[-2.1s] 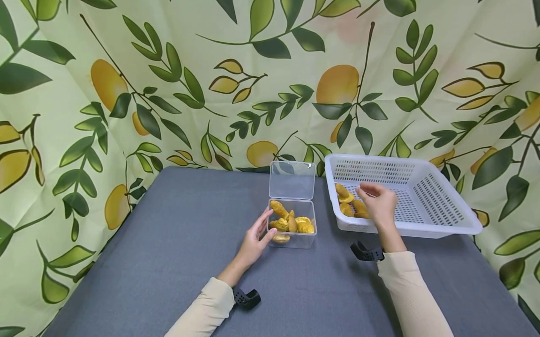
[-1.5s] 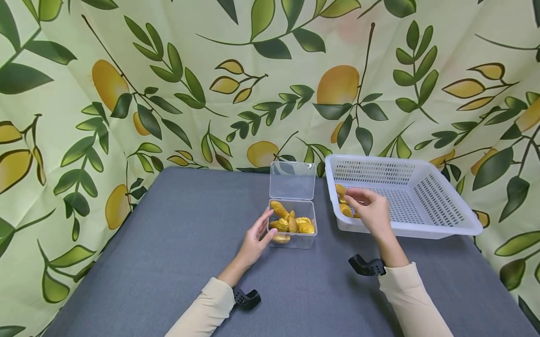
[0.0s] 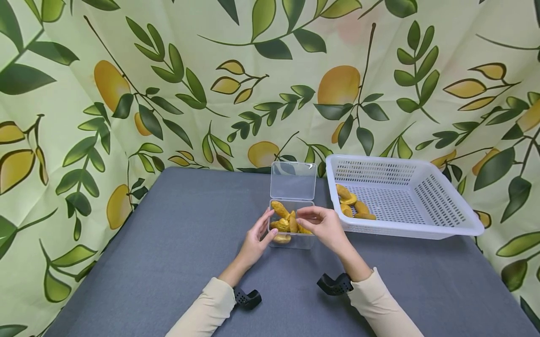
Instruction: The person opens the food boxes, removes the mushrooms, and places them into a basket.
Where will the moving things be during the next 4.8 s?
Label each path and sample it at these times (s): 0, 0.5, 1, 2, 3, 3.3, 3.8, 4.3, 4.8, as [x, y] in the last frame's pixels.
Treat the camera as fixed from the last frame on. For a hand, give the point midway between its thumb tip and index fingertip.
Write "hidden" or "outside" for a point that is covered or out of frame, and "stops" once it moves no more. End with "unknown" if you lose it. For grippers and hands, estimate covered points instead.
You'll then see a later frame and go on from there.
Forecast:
yellow-brown mushroom: [282, 230] [282, 230] [282, 230] [282, 231] [284, 227] [284, 223] [288, 217] [292, 213] [302, 208]
right hand: [300, 219] [291, 222] [288, 222] [286, 223] [290, 219] [293, 214] [299, 209] [306, 206] [318, 200]

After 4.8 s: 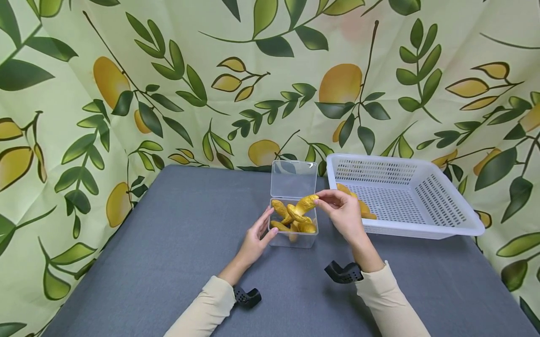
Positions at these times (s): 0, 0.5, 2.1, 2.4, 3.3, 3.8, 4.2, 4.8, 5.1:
yellow-brown mushroom: [303, 207] [316, 199] [353, 199] stops
right hand: [319, 199] [335, 193] [380, 188] [371, 192] [339, 199] [318, 201] [300, 206] [289, 208] [287, 207]

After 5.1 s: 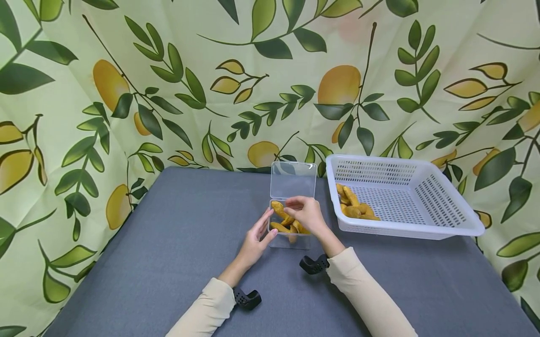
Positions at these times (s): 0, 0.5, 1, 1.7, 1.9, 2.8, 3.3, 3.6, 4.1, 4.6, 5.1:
yellow-brown mushroom: [283, 213] [281, 213] [282, 216] [283, 214] [283, 213] [286, 209] [293, 205] [297, 203] [316, 197] [332, 193] [346, 192]
right hand: [287, 208] [284, 209] [281, 213] [284, 210] [285, 209] [291, 204] [299, 200] [306, 198] [327, 193] [343, 188] [359, 188]

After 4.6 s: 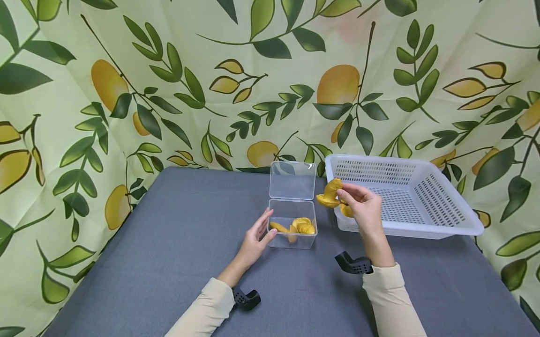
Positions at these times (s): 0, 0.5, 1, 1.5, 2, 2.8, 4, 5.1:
yellow-brown mushroom: [331, 193] [345, 192] [359, 194] [371, 202] [367, 210] stops
right hand: [342, 188] [358, 188] [372, 189] [385, 192] [382, 193] [347, 202] [295, 218] [293, 230]

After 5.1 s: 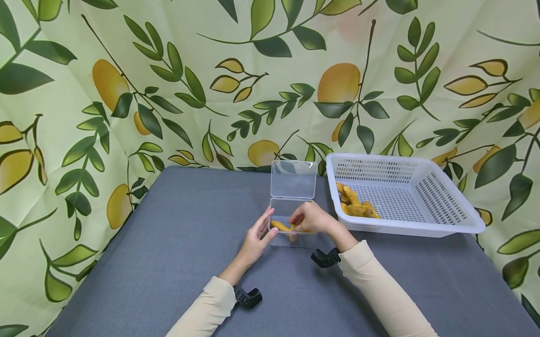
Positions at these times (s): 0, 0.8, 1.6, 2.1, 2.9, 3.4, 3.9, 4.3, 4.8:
yellow-brown mushroom: [285, 228] [278, 223] [278, 223] [277, 223] [279, 219] [283, 214] [288, 211] [290, 208] [298, 202]
right hand: [294, 229] [293, 227] [283, 214] [282, 214] [281, 214] [286, 207] [292, 203] [296, 200] [305, 195]

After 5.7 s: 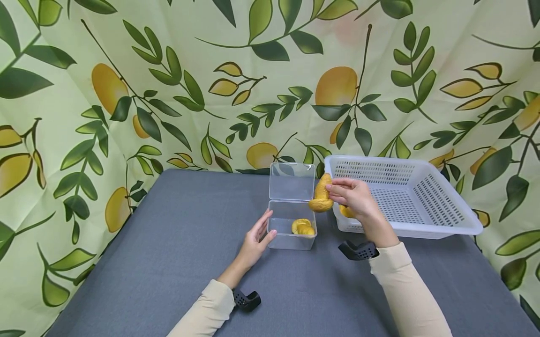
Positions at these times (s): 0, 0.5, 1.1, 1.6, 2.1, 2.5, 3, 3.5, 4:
yellow-brown mushroom: [322, 194] [336, 189] [348, 189] stops
right hand: [332, 185] [346, 181] [359, 180] [374, 184] [371, 186] [360, 189] [341, 195] [323, 200] [302, 206]

